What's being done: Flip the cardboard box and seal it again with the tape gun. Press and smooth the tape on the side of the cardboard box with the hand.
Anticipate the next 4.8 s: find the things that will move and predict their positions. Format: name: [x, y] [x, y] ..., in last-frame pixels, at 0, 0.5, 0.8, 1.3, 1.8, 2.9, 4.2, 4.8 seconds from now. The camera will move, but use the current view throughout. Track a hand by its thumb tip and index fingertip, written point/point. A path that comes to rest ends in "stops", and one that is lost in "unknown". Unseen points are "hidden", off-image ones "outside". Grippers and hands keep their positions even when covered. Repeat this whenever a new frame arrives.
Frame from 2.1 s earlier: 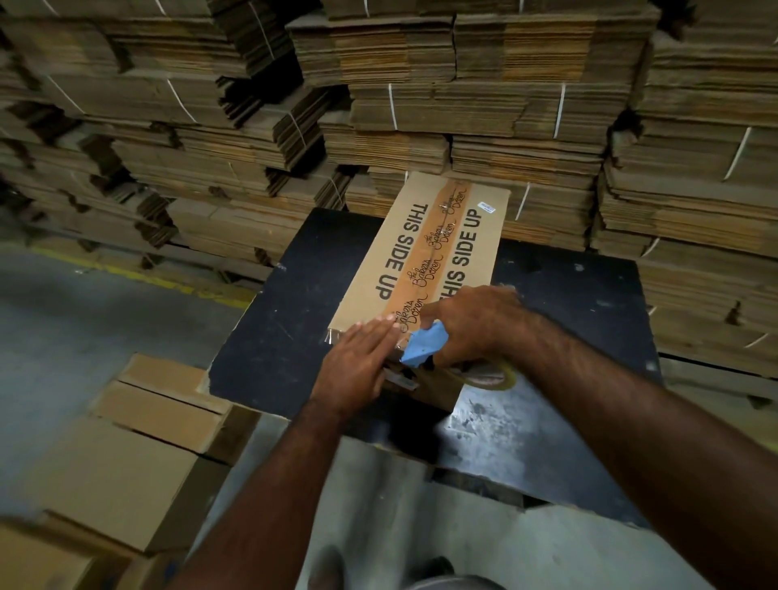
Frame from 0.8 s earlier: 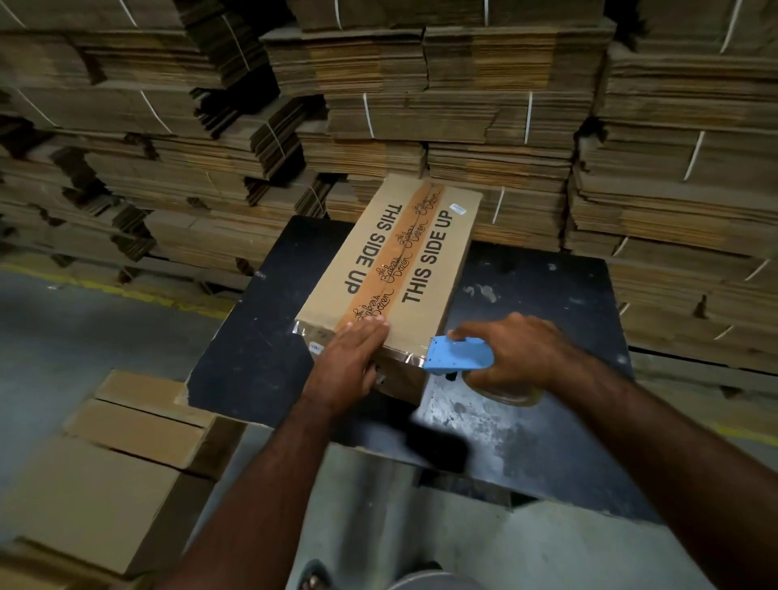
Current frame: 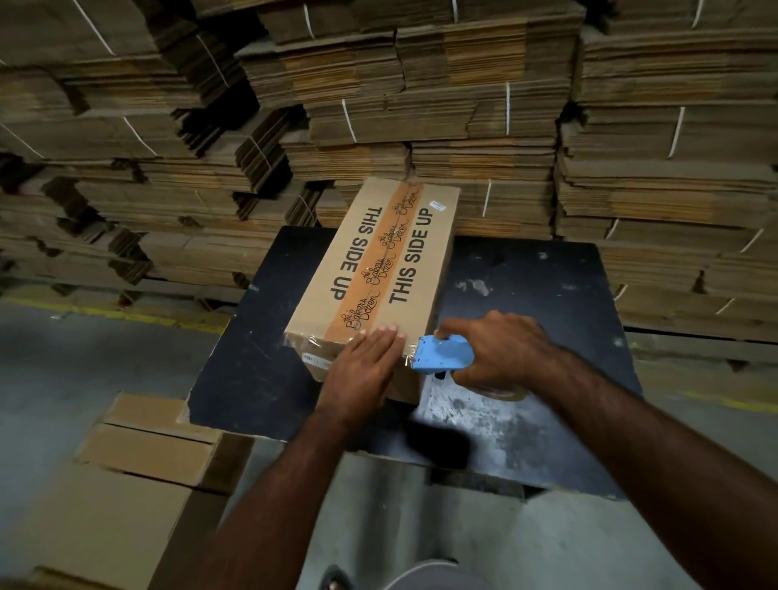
cardboard box marked THIS SIDE UP: [377, 275] [379, 278] [377, 275] [376, 276] [378, 275] [367, 275] [347, 265] [346, 265]
blue tape gun: [466, 362] [498, 372] [491, 373] [463, 372] [513, 412] [543, 414] stops
left hand: [387, 381]/[400, 336] [399, 380]/[411, 335] [411, 390]/[431, 350] [401, 407]/[428, 353] [395, 402]/[426, 352] [347, 342]/[343, 319] [284, 320]/[288, 329] [271, 302]/[299, 299]
right hand: [449, 372]/[438, 329] [481, 385]/[468, 339] [476, 385]/[464, 338] [455, 379]/[458, 357] [494, 416]/[509, 380] [438, 349]/[440, 338] [301, 332]/[320, 309] [306, 336]/[318, 308]

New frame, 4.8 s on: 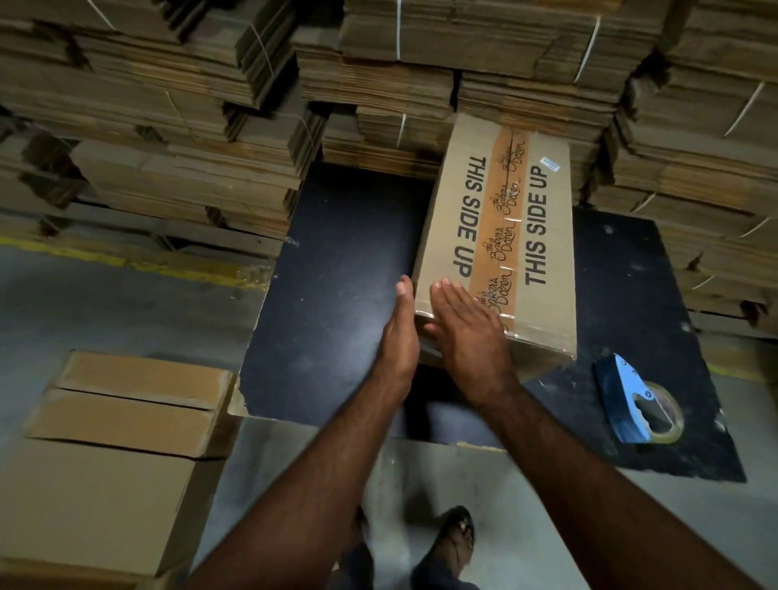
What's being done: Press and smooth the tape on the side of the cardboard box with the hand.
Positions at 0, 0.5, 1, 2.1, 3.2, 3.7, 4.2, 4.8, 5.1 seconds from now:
cardboard box marked THIS SIDE UP: [500, 241] [503, 241] [510, 241] [516, 251] [533, 263] [533, 261] [541, 262] [535, 253] [532, 254]
left hand: [405, 283]/[417, 275] [427, 321]/[431, 278] [446, 326]/[446, 280] [499, 338]/[495, 291] [536, 349]/[522, 305] [547, 349]/[532, 306] [534, 381]/[578, 337] [530, 367]/[582, 324] [527, 369]/[580, 324]
right hand: [430, 324]/[439, 289] [453, 326]/[464, 295] [466, 333]/[484, 295] [524, 345]/[531, 306] [562, 350]/[566, 307] [567, 353]/[571, 308] [594, 389]/[604, 351] [643, 356]/[599, 341] [621, 333]/[570, 324]

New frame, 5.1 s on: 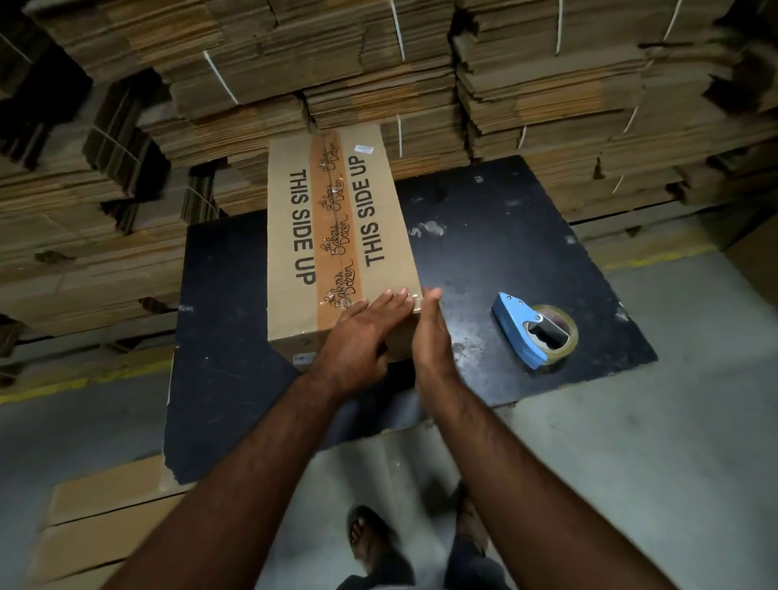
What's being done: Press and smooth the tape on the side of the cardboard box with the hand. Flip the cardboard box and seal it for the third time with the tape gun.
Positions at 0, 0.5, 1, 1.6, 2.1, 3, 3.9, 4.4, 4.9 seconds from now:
cardboard box marked THIS SIDE UP: [339, 244] [325, 248] [321, 245] [318, 245] [319, 248] [315, 246] [336, 274] [304, 266] [319, 269]
left hand: [385, 345]/[409, 287] [375, 345]/[408, 290] [373, 367]/[388, 295] [372, 366]/[387, 290] [378, 360]/[388, 289] [293, 305]/[260, 277] [295, 253]/[280, 256] [307, 245]/[293, 218] [352, 320]/[281, 317]
right hand: [434, 283]/[412, 289] [439, 294]/[399, 308] [417, 268]/[396, 287] [422, 281]/[412, 284] [407, 287]/[403, 286] [390, 286]/[408, 271] [389, 272]/[394, 270] [318, 297]/[318, 305] [315, 229]/[334, 199]

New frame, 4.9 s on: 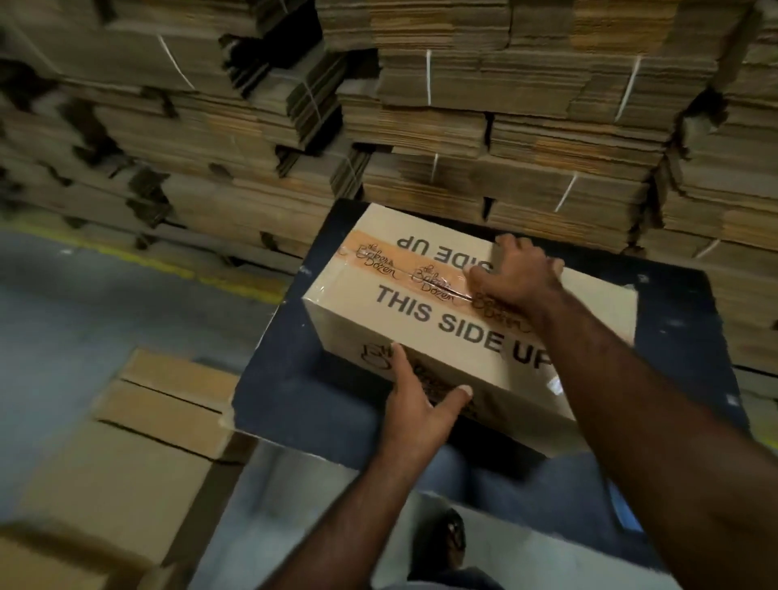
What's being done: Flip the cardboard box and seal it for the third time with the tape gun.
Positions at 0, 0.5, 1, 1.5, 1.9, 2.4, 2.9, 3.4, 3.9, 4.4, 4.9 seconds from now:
cardboard box marked THIS SIDE UP: [462, 319] [496, 303] [504, 305] [489, 316] [493, 293] [480, 292] [488, 299] stops
blue tape gun: [625, 509] [625, 509] [625, 509] [625, 509] [625, 509] [659, 486] [759, 514] [755, 552] [695, 562] [675, 496] [562, 449]
left hand: [472, 388]/[398, 340] [498, 265]/[466, 234] [507, 404]/[478, 332] [429, 420]/[436, 382] [449, 395]/[453, 364] [449, 394]/[457, 360] [546, 389]/[525, 373] [685, 404]/[668, 466] [622, 431]/[597, 412] [558, 380]/[562, 393] [428, 369]/[430, 379]
right hand: [468, 270]/[498, 246] [564, 289]/[593, 277] [551, 374]/[594, 335] [508, 449]/[533, 407] [541, 410]/[565, 369] [619, 494]/[650, 483] [768, 481]/[737, 474] [759, 465]/[703, 475] [669, 525]/[644, 476] [650, 531]/[649, 430] [556, 469]/[540, 378]

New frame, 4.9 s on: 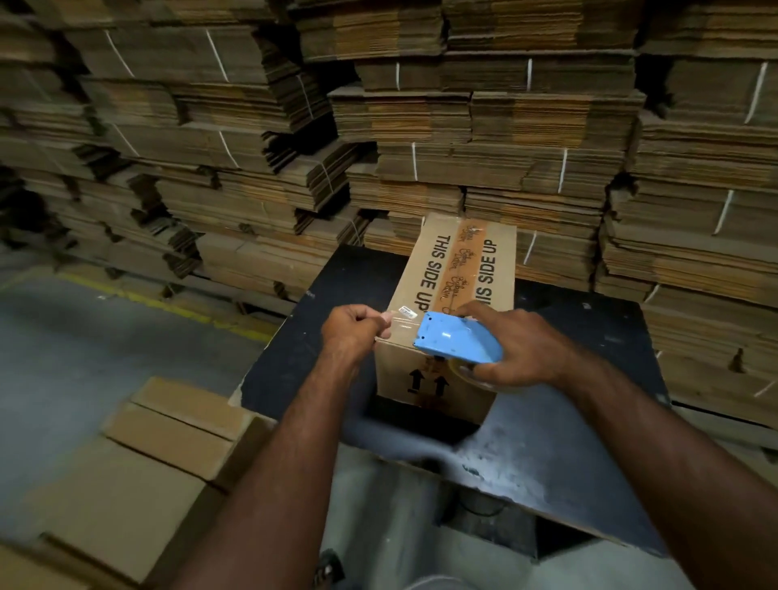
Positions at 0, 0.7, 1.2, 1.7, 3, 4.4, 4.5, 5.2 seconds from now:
cardboard box marked THIS SIDE UP: [452, 307] [452, 307] [452, 307] [452, 307] [493, 294] [459, 292] [452, 292] [450, 291]
blue tape gun: [463, 347] [433, 344] [432, 345] [415, 336] [489, 340] [444, 318] [430, 315] [431, 319]
left hand: [387, 316]/[388, 324] [361, 330]/[362, 338] [371, 336]/[369, 346] [373, 338]/[358, 329] [465, 382]/[446, 315] [398, 337]/[400, 291] [388, 332]/[393, 286] [363, 348]/[378, 305]
right hand: [464, 367]/[455, 313] [417, 355]/[414, 318] [407, 348]/[409, 319] [389, 340]/[401, 318] [475, 344]/[470, 321] [426, 320]/[428, 294] [413, 318]/[418, 290] [415, 323]/[421, 294]

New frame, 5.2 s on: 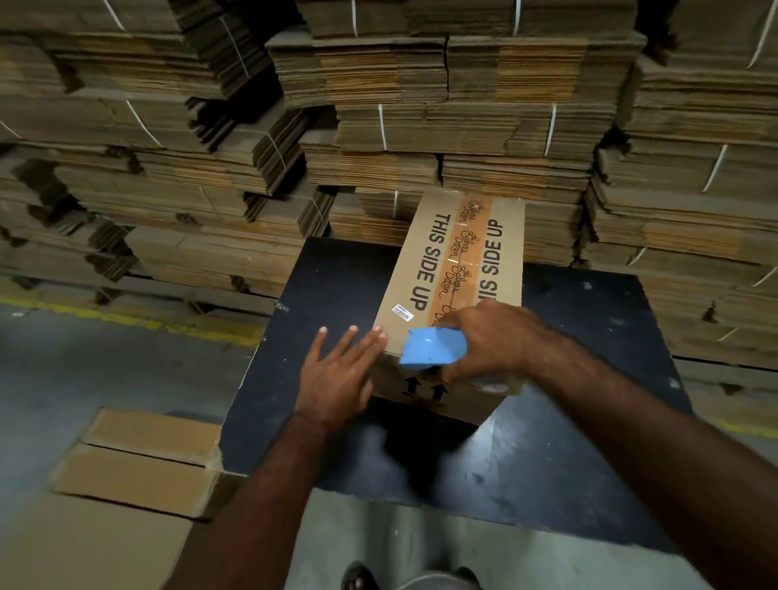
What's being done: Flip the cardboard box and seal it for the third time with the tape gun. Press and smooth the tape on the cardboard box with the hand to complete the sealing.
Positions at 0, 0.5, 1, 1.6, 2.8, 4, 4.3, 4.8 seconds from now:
cardboard box marked THIS SIDE UP: [452, 296] [455, 299] [460, 300] [471, 304] [497, 308] [496, 304] [493, 302] [458, 305]
blue tape gun: [452, 355] [491, 368] [566, 381] [579, 395] [601, 409] [660, 472] [652, 457] [645, 466]
left hand: [367, 391]/[380, 337] [411, 409]/[406, 344] [417, 406]/[422, 340] [487, 428]/[493, 350] [503, 410]/[538, 361] [489, 423]/[520, 354] [497, 429]/[528, 366] [364, 355]/[375, 373]
right hand: [441, 374]/[437, 327] [470, 383]/[469, 340] [542, 399]/[532, 359] [542, 404]/[534, 363] [555, 408]/[558, 380] [621, 473]/[629, 435] [604, 470]/[609, 428] [508, 361]/[500, 378]

